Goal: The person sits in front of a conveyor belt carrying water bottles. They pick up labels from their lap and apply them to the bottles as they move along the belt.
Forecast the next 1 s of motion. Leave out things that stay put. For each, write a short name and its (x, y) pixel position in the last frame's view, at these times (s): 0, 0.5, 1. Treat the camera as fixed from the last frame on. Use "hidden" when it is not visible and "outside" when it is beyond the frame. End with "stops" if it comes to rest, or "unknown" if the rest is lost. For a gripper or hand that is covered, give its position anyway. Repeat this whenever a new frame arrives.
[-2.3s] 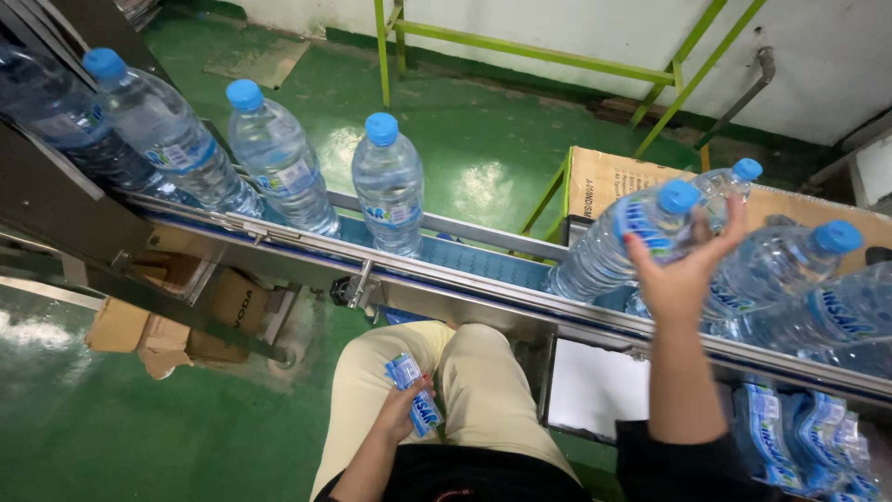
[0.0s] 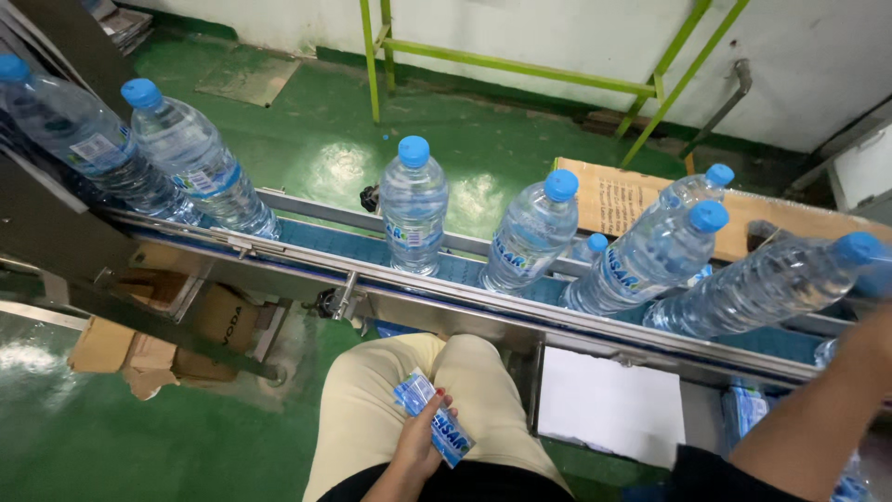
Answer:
blue sleeve label: hidden (779, 251) (695, 269)

